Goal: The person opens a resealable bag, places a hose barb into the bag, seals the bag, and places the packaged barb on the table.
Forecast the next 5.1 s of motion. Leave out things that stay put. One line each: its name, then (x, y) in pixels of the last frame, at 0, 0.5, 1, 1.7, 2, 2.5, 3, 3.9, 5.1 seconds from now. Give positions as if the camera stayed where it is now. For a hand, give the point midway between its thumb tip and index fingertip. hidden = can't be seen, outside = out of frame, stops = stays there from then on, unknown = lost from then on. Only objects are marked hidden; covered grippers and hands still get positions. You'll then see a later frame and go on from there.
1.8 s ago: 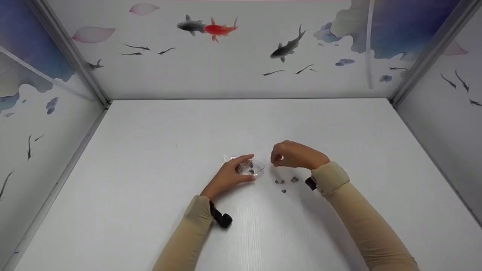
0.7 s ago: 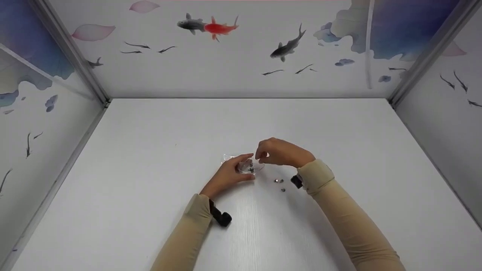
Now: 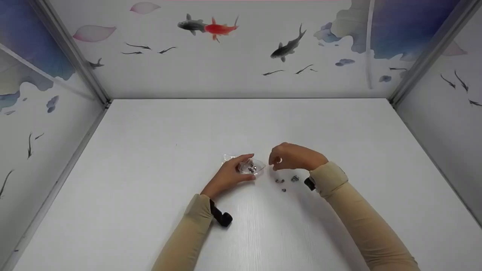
small metal hose barb: (293, 180) (293, 180) (292, 179) (289, 177) (288, 177) (286, 177) (278, 168) (260, 162) hidden
right hand: (276, 169) (289, 175) (294, 179) (292, 178) (290, 177) (288, 177) (282, 171) (265, 166) (285, 172)

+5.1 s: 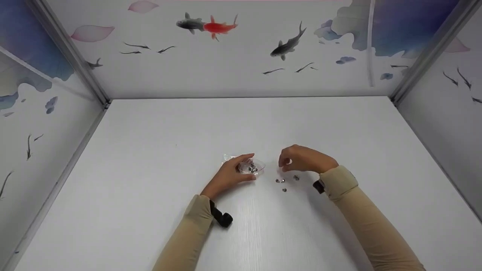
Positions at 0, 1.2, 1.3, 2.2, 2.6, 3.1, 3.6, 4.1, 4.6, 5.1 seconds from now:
small metal hose barb: (296, 177) (294, 175) (294, 175) (284, 167) (276, 163) (265, 162) (261, 161) hidden hidden hidden
right hand: (285, 171) (296, 176) (296, 176) (287, 169) (279, 165) (268, 163) (263, 163) (266, 164) (276, 171) (282, 179)

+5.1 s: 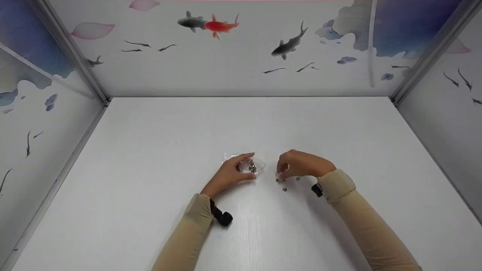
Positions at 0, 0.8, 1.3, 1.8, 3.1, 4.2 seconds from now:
small metal hose barb: (277, 180) (277, 181) (276, 179) (271, 171) (258, 163) hidden
right hand: (282, 178) (280, 182) (280, 179) (275, 172) (263, 165) (284, 176)

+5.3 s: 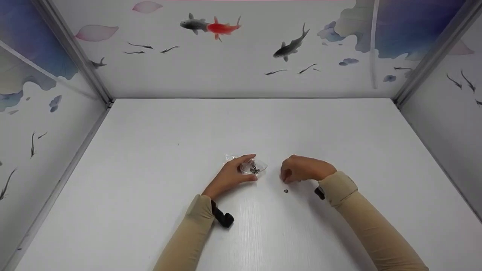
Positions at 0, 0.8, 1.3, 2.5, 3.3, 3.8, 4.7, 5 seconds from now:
small metal hose barb: (285, 182) (279, 174) (272, 167) (258, 163) hidden hidden hidden hidden
right hand: (288, 183) (283, 176) (274, 168) (262, 166) (281, 171) (295, 177) (302, 182) (301, 182)

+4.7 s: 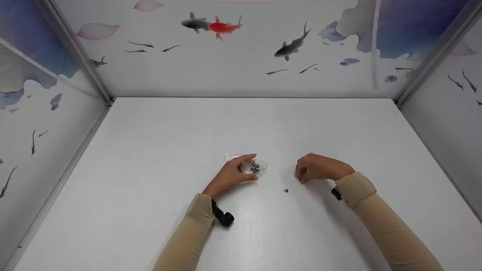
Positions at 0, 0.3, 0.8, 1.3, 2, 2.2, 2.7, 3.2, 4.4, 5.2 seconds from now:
small metal hose barb: (300, 181) (298, 179) (292, 176) (285, 173) (269, 167) (265, 165) (262, 163) hidden hidden hidden
right hand: (302, 182) (302, 181) (298, 179) (288, 175) (272, 168) (269, 167) (266, 165) (271, 166) (289, 190) (287, 191)

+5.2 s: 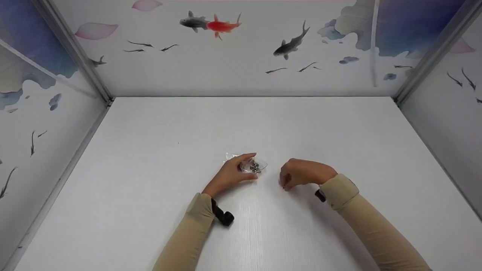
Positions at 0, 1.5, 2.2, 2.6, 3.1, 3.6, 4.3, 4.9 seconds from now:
clear resealable plastic bag: (250, 165) (251, 165) (250, 165) (250, 165) (250, 164) (251, 167) (250, 170) (248, 175)
small metal hose barb: (285, 189) (270, 168) (261, 163) (260, 162) hidden hidden hidden hidden
left hand: (260, 166) (260, 166) (260, 165) (260, 166) (261, 164) (254, 153) (258, 158) (256, 160)
right hand: (287, 190) (273, 169) (265, 165) (264, 165) (264, 163) (265, 171) (263, 179) (263, 178)

